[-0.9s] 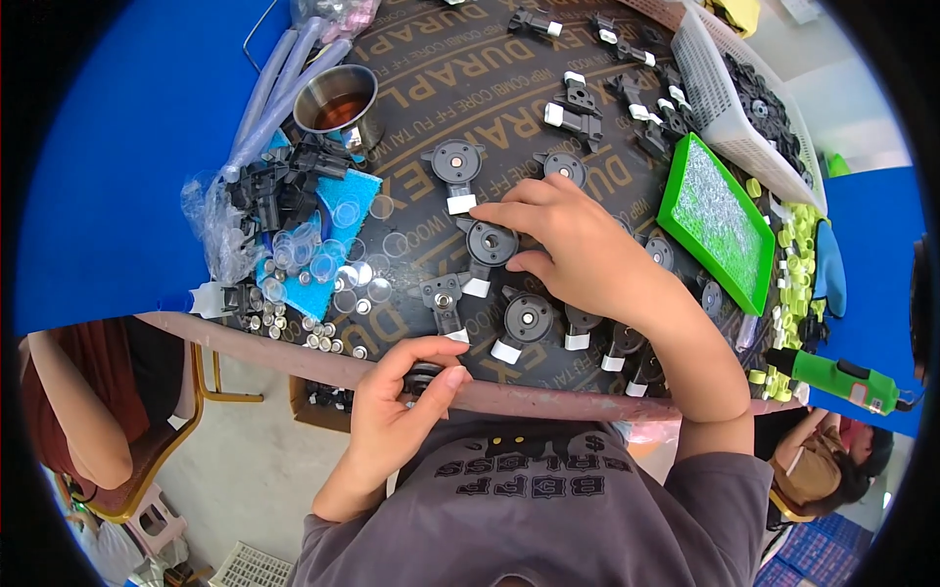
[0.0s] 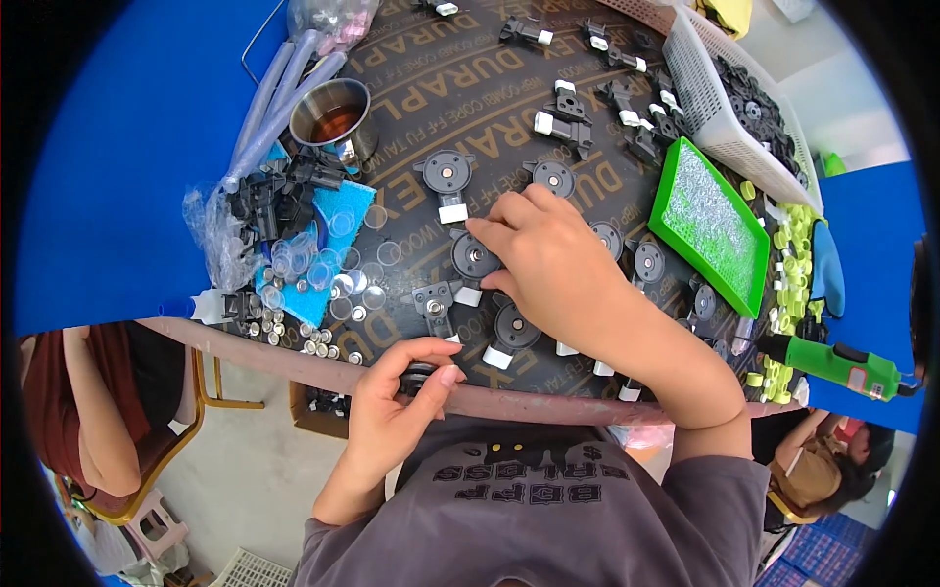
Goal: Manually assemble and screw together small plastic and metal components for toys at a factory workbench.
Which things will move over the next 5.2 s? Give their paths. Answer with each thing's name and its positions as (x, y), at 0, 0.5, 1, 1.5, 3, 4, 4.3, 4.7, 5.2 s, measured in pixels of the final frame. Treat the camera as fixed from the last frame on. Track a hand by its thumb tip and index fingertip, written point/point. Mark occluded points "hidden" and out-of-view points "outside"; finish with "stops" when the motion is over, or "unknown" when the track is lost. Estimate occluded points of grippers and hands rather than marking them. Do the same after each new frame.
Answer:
black round plastic disc: (474, 255) (483, 258) (502, 303) (495, 259) (479, 260) stops
black round plastic disc: hidden hidden hidden hidden (450, 370) (437, 307) (435, 308) (434, 316) hidden
stack of black plastic discs: (417, 379) (414, 380) (414, 381) (417, 381) (429, 402) (416, 380) (421, 374) (450, 443) hidden
left hand: (447, 369)/(452, 345) (445, 375)/(448, 348) (443, 374)/(448, 350) (446, 376)/(452, 350) (464, 396)/(424, 302) (444, 362)/(388, 298) (453, 361)/(396, 285) (457, 384)/(476, 359) (778, 70)/(755, 65)
right hand: (501, 280)/(479, 228) (510, 277)/(484, 227) (516, 333)/(500, 261) (517, 292)/(499, 230) (475, 382)/(465, 361) (461, 328)/(439, 278) (460, 335)/(439, 275) (698, 472)/(716, 457) (799, 337)/(839, 314)

